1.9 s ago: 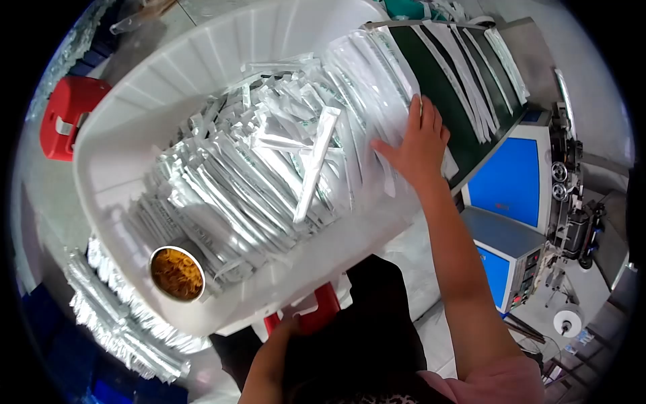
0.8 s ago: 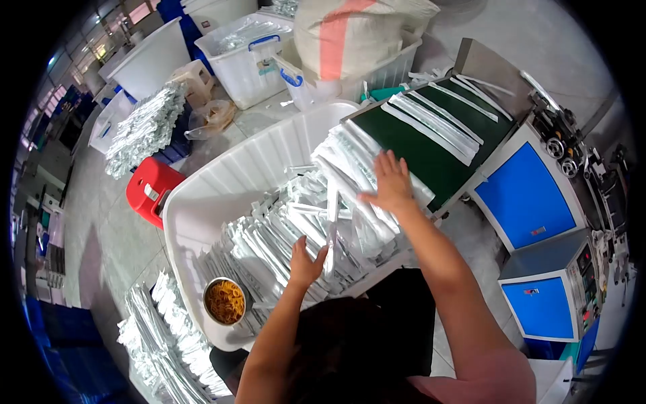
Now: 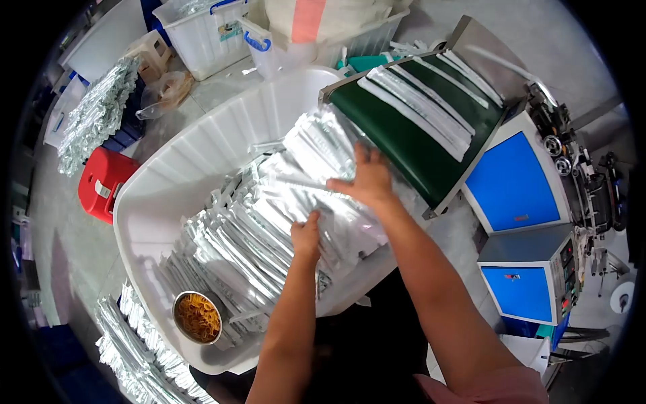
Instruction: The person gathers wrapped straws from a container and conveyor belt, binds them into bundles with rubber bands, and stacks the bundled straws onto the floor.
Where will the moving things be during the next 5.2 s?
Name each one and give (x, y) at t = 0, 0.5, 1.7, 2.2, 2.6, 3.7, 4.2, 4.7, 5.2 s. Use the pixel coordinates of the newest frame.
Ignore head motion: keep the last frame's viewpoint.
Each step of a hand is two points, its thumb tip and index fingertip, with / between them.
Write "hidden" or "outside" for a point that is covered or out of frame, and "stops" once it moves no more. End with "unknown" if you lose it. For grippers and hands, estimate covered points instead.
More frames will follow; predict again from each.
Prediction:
bundle of white wrapped straws: hidden hidden hidden hidden hidden (318, 386) (238, 400) (272, 391) (274, 371)
left hand: (316, 211)/(313, 217) (326, 192)/(294, 202) (313, 205)/(296, 206) (255, 243)/(232, 257) (269, 248)/(228, 258) (287, 355)/(304, 354) (185, 386)/(198, 385) (259, 380)/(269, 378) (265, 364)/(277, 365)
right hand: (331, 185)/(363, 143) (330, 230)/(331, 199) (352, 153)/(365, 154) (273, 250)/(293, 213) (320, 278)/(320, 271) outside outside/(339, 401) (315, 222)/(323, 195) (343, 196)/(358, 180)

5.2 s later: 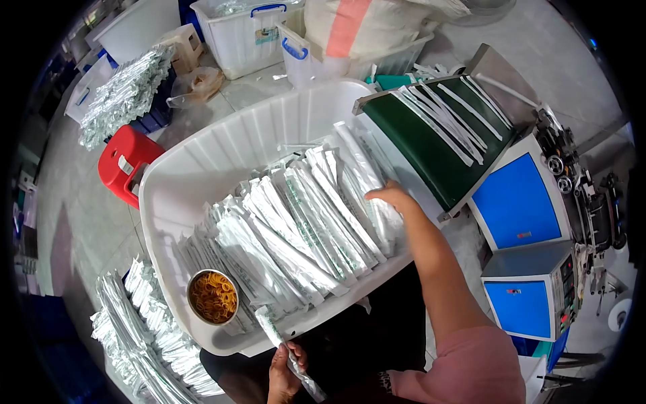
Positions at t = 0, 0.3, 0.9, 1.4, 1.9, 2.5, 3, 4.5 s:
bundle of white wrapped straws: (289, 355) (291, 357) (291, 369) (298, 370) (296, 363) (295, 349) (297, 357) (333, 389)
left hand: (280, 346)/(292, 348) (282, 347)/(295, 349) (280, 355)/(293, 358) (288, 354)/(300, 358) (288, 351)/(300, 354) (288, 342)/(302, 346) (289, 346)/(301, 351) (335, 383)/(344, 360)
right hand: (366, 197)/(379, 185) (361, 189)/(381, 170) (365, 211)/(372, 206) (329, 219)/(346, 208) (316, 230)/(330, 199) (351, 204)/(369, 177) (359, 195)/(372, 174) (355, 398)/(353, 368)

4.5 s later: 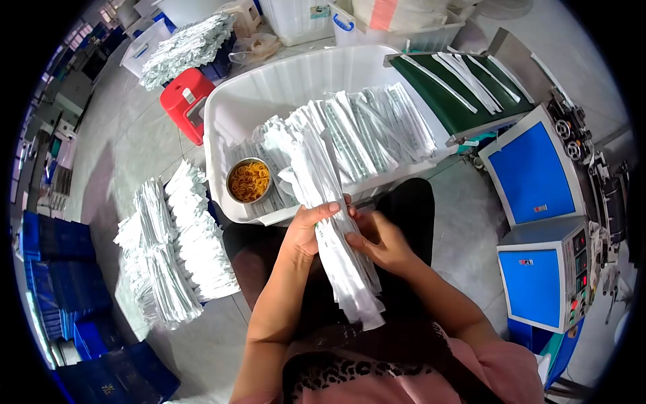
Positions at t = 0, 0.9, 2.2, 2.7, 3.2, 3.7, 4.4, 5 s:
bundle of white wrapped straws: (331, 227) (324, 231) (329, 228) (345, 208) (347, 216) (313, 193) (304, 224) (279, 244)
left hand: (333, 206)/(347, 198) (323, 212)/(340, 199) (321, 204)/(342, 204) (351, 216)/(364, 201) (348, 216)/(368, 208) (314, 197)/(325, 185) (296, 205)/(317, 197) (286, 245)/(316, 216)
right hand: (349, 238)/(354, 220) (340, 247)/(348, 244) (334, 235)/(341, 225) (319, 142)/(317, 108) (324, 180)/(313, 167) (390, 125)/(402, 126) (333, 245)/(332, 236) (253, 211)/(258, 217)

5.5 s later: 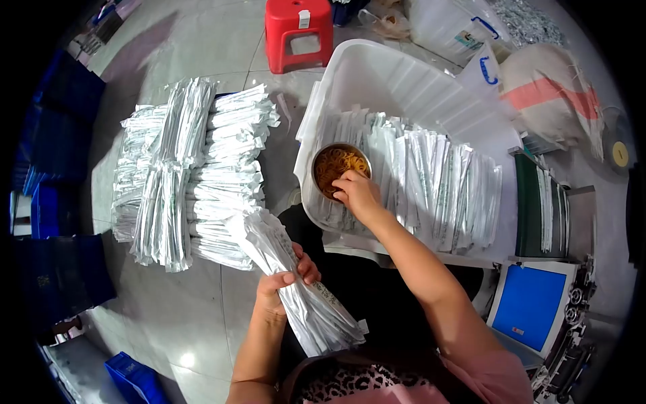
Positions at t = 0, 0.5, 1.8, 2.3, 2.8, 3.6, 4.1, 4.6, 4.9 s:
bundle of white wrapped straws: (295, 283) (344, 284) (453, 277) (435, 322) (285, 263) (214, 225) hidden hidden hidden
bundle of white wrapped straws: hidden hidden hidden hidden hidden hidden (483, 201) (491, 202) (480, 229)
left hand: (293, 280)/(302, 250) (370, 279)/(363, 250) (397, 306)/(401, 286) (422, 320)/(430, 299) (308, 306)/(278, 264) (253, 250)/(230, 235) (331, 261)/(331, 238) (335, 263)/(339, 245) (434, 268)/(418, 229)
right hand: (339, 189)/(336, 185) (367, 245)/(360, 231) (475, 339)/(484, 310) (450, 322)/(465, 266) (346, 308)/(341, 262) (463, 230)/(473, 220) (474, 213)/(486, 210) (486, 214)/(493, 208) (474, 255)/(459, 242)

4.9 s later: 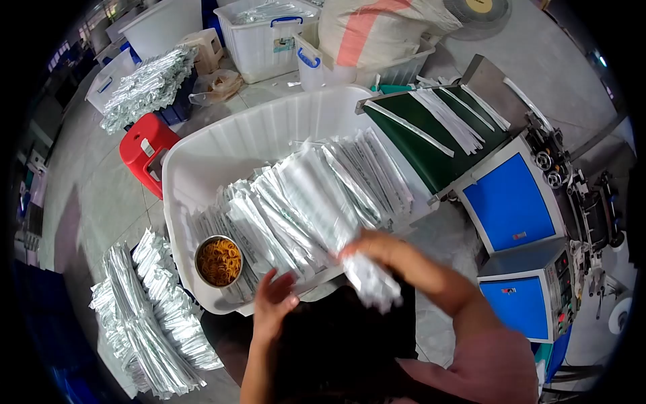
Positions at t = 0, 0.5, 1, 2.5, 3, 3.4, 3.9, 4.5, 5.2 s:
bundle of white wrapped straws: (338, 224) (281, 314) (282, 316) (235, 347) (230, 351) (275, 356) (308, 325) (349, 375) (139, 287)
left hand: (296, 299)/(278, 271) (268, 310)/(272, 287) (268, 309)/(273, 294) (235, 344)/(233, 324) (226, 346)/(220, 324) (273, 353)/(266, 327) (346, 355)/(348, 328) (354, 378)/(364, 349) (158, 303)/(142, 305)
right hand: (339, 257)/(333, 248) (318, 217)/(328, 203) (326, 215)/(337, 203) (210, 268)/(208, 267) (216, 277)/(213, 270) (266, 297)/(261, 288) (328, 314)/(322, 313) (336, 376)/(329, 367) (261, 335)/(254, 321)

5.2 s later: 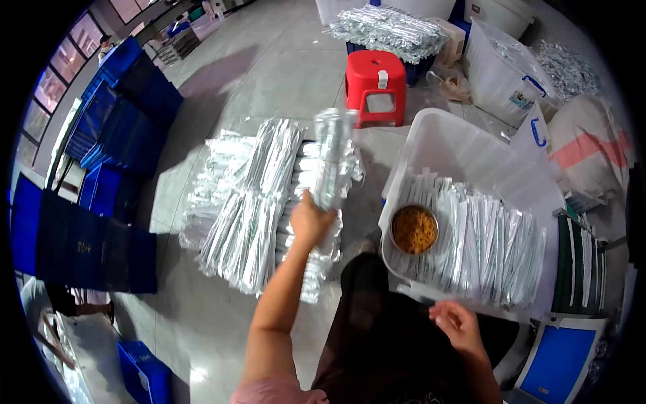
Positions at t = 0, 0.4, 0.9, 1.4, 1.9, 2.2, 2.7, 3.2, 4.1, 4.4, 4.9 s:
bundle of white wrapped straws: (327, 182) (295, 156) hidden hidden hidden hidden hidden hidden (322, 169) stops
bundle of white wrapped straws: hidden hidden hidden hidden (525, 252) (521, 252) (533, 264) (506, 293) (439, 334) (391, 310) (393, 315)
left hand: (334, 212)/(309, 196) (297, 193)/(289, 176) (379, 283)/(366, 268) (398, 291)/(397, 274) (398, 291)/(397, 272) (401, 290)/(400, 276) (393, 296)/(398, 281) (509, 272)/(502, 268) (447, 343)/(452, 323) (402, 313)/(402, 290) (404, 315)/(404, 292)
right hand: (437, 320)/(438, 304) (469, 294)/(471, 287) (514, 250)/(531, 247) (516, 266)/(529, 253) (516, 263)/(539, 255) (512, 267)/(527, 261) (530, 274)/(535, 270) (510, 314)/(500, 291) (450, 279)/(428, 279) (413, 236)/(413, 235) (415, 232)/(415, 233)

